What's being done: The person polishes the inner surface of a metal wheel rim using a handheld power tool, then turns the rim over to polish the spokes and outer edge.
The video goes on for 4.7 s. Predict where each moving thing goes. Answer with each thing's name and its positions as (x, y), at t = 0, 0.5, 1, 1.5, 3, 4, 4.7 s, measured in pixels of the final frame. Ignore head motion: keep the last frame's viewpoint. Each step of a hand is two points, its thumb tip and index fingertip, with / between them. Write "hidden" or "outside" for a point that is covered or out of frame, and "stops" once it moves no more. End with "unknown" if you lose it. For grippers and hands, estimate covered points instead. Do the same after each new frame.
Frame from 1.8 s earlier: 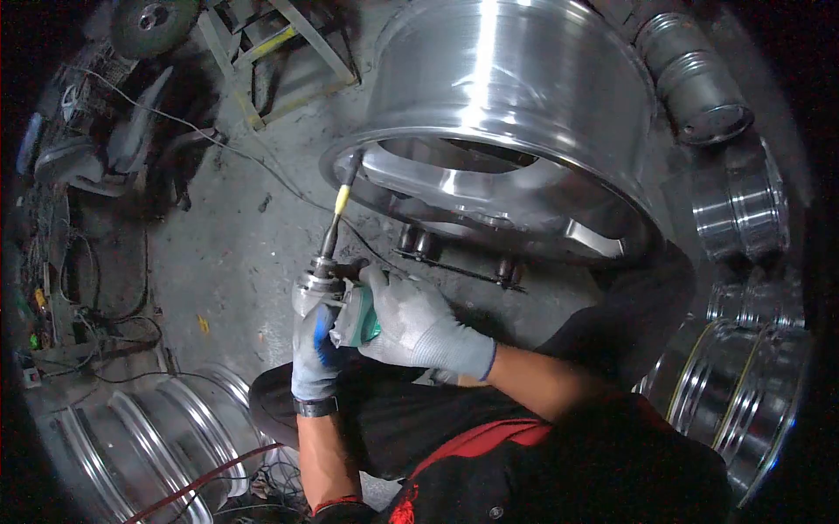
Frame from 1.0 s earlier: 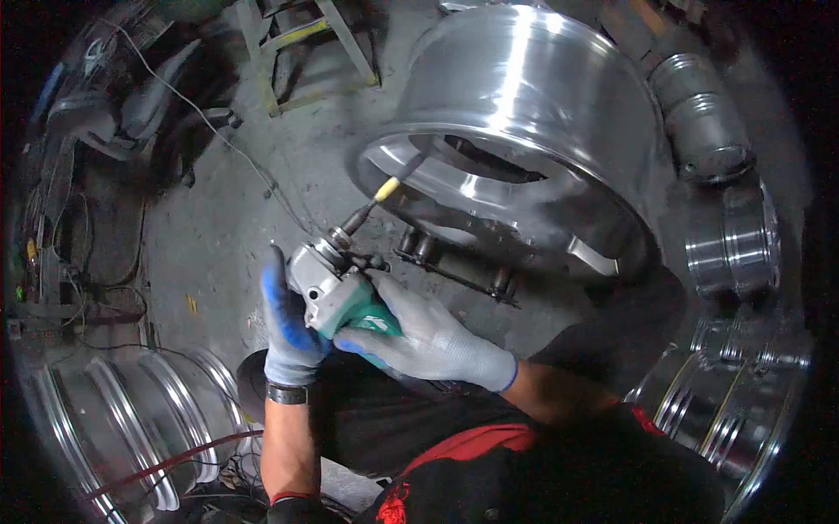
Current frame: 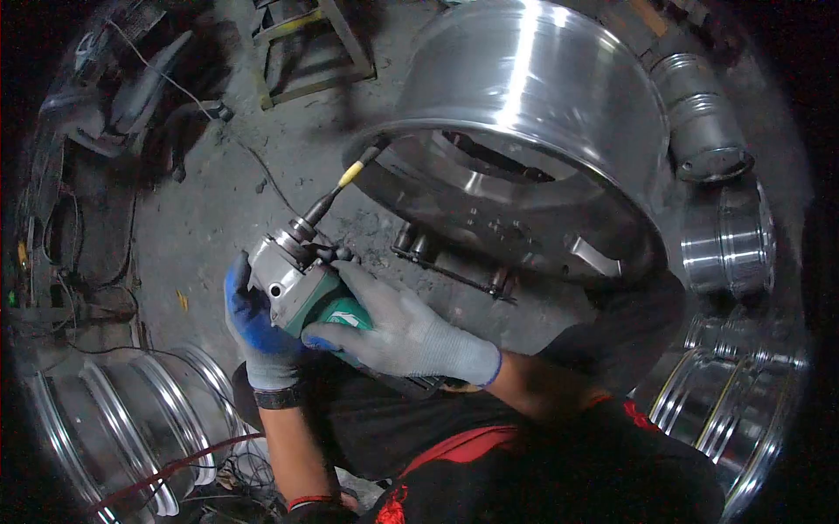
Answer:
green angle grinder with polishing bit: (312, 297) (304, 289) (315, 273) (307, 287) (324, 297) stops
left hand: (226, 265)/(273, 235) (234, 250)/(285, 226) (249, 238)/(281, 210) (240, 257)/(272, 231) (251, 264)/(306, 228) (251, 271)/(301, 232) (249, 272)/(289, 237)
right hand: (316, 341)/(325, 263) (302, 328)/(318, 262) (322, 324)/(323, 272) (305, 324)/(326, 256) (326, 323)/(340, 267) (325, 328)/(343, 258) (332, 332)/(339, 267)

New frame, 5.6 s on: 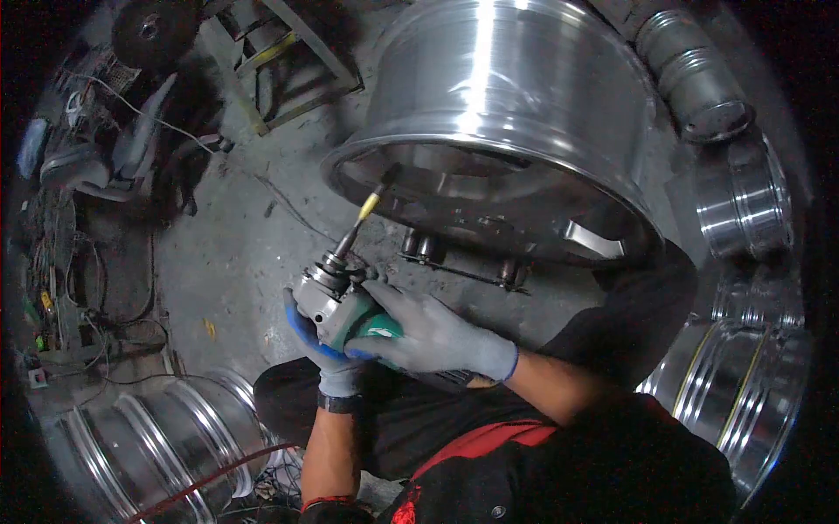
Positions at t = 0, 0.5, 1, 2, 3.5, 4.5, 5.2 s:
green angle grinder with polishing bit: (351, 318) (365, 320) (367, 320) (371, 317) (366, 319) (340, 313) (332, 313)
left hand: (283, 300)/(318, 264) (298, 306)/(328, 273) (290, 303)/(325, 268) (298, 297)/(335, 268) (294, 300)/(332, 270) (280, 295)/(316, 264) (273, 294)/(304, 258)
right hand: (362, 346)/(348, 313) (376, 355)/(370, 303) (375, 355)/(366, 302) (378, 350)/(378, 275) (370, 356)/(371, 286) (342, 345)/(348, 282) (329, 337)/(329, 297)

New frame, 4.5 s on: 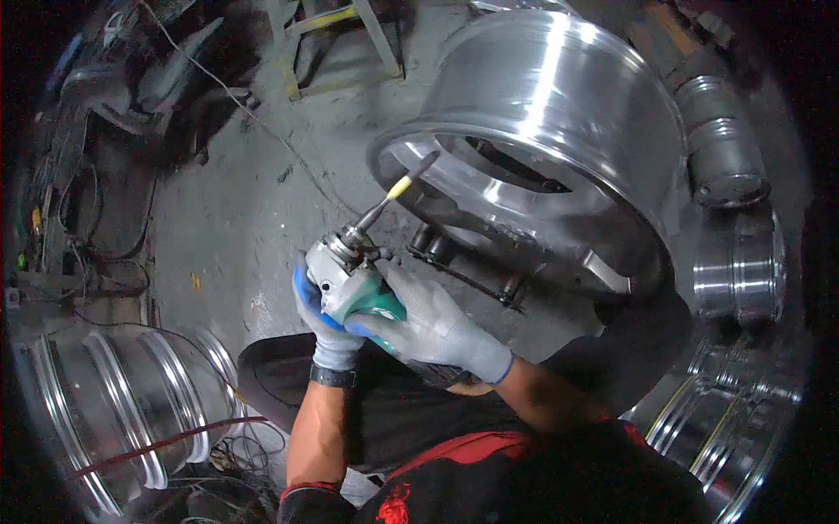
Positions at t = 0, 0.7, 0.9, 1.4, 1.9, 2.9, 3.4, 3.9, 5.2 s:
green angle grinder with polishing bit: (357, 292) (351, 290) (390, 308) (417, 313) (458, 339) (491, 367) (483, 374) (485, 375) (400, 347)
left hand: (294, 262)/(340, 237) (290, 258)/(330, 228) (340, 268)/(360, 248) (368, 285)/(383, 249) (395, 351)/(429, 335) (500, 415)/(457, 373) (502, 421)/(480, 377) (426, 401)/(424, 349) (383, 340)/(349, 303)
right hand: (357, 325)/(373, 262) (345, 314)/(352, 273) (382, 323)/(379, 294) (414, 346)/(420, 296) (465, 349)/(459, 279) (458, 384)/(465, 377) (468, 410)/(460, 353) (488, 401)/(460, 339) (426, 386)/(428, 302)

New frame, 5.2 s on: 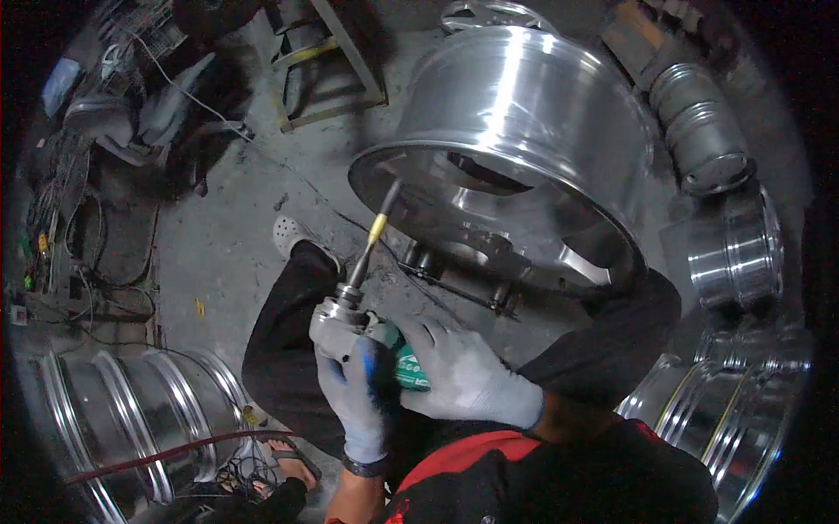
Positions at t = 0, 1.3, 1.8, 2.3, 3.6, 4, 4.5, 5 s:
green angle grinder with polishing bit: (383, 346) (375, 308) (348, 296) (379, 309) (410, 312) (405, 315) (383, 312) (360, 310)
left hand: (365, 337)/(336, 309) (340, 251)/(365, 250) (332, 260)/(332, 245) (341, 258)/(358, 252) (371, 270)/(382, 266) (362, 273)/(375, 267) (339, 265)/(356, 258) (321, 265)/(333, 255)
right hand: (411, 384)/(407, 304) (411, 364)/(413, 304) (390, 345)/(386, 280) (424, 353)/(419, 296) (457, 360)/(446, 298) (453, 358)/(438, 298) (429, 355)/(416, 298) (400, 348)/(396, 298)

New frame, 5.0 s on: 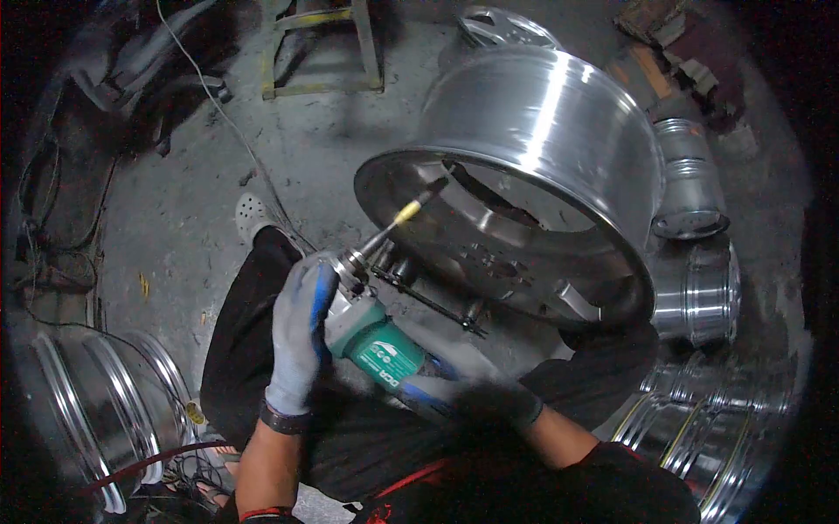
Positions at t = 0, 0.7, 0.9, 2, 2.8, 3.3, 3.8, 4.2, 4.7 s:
green angle grinder with polishing bit: (363, 333) (331, 306) (311, 297) (295, 288) (308, 291) (309, 294) (294, 289) (324, 300) (321, 300)
left hand: (324, 276)/(332, 261) (312, 256)/(321, 236) (300, 267)/(301, 221) (283, 249)/(277, 204) (315, 276)/(295, 199) (314, 285)/(299, 208) (294, 251)/(285, 211) (326, 289)/(318, 214) (323, 292)/(319, 213)
right hand: (409, 380)/(401, 320) (359, 366)/(368, 305) (342, 361)/(350, 296) (320, 355)/(341, 287) (340, 361)/(347, 298) (341, 360)/(355, 292) (326, 359)/(342, 293) (355, 366)/(364, 300) (351, 367)/(359, 302)

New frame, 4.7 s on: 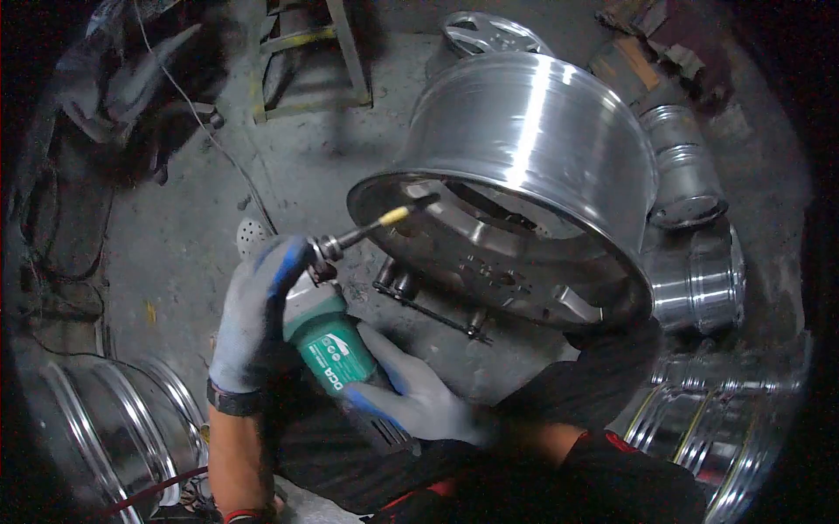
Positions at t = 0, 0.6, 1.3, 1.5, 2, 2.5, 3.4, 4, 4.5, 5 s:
green angle grinder with polishing bit: (319, 324) (310, 315) (343, 326) (330, 317) (330, 318) (337, 326) (349, 337) (341, 338) (331, 333) (340, 339)
left hand: (320, 315)/(308, 242) (315, 304)/(289, 234) (323, 298)/(323, 239) (318, 289)/(321, 236) (317, 293)/(314, 235) (309, 289)/(315, 240) (320, 292)/(324, 276) (321, 294)/(323, 274) (339, 316)/(320, 255) (327, 301)/(317, 269)
right hand: (351, 386)/(356, 322) (351, 384)/(359, 313) (376, 389)/(376, 324) (375, 386)/(370, 317) (376, 384)/(370, 317) (381, 388)/(374, 325) (390, 397)/(385, 329) (385, 395)/(381, 330) (375, 394)/(373, 328) (379, 400)/(372, 337)

